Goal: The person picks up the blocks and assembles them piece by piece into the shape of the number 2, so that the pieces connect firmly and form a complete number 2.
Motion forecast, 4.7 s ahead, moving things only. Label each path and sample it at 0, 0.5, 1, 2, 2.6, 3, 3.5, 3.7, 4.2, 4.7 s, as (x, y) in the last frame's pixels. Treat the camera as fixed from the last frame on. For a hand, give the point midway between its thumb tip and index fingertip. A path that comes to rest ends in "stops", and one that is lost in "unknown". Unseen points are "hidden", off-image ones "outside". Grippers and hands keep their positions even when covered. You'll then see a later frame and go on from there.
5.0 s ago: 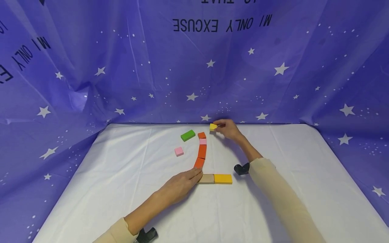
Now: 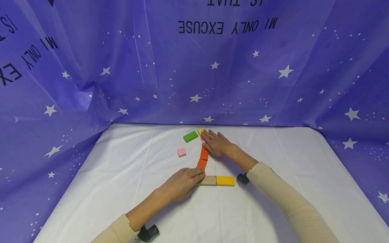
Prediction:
left hand: (199, 180) (191, 148) (188, 136) (186, 131) (187, 131) (188, 130) (188, 130) (185, 130) (184, 151) (180, 151)

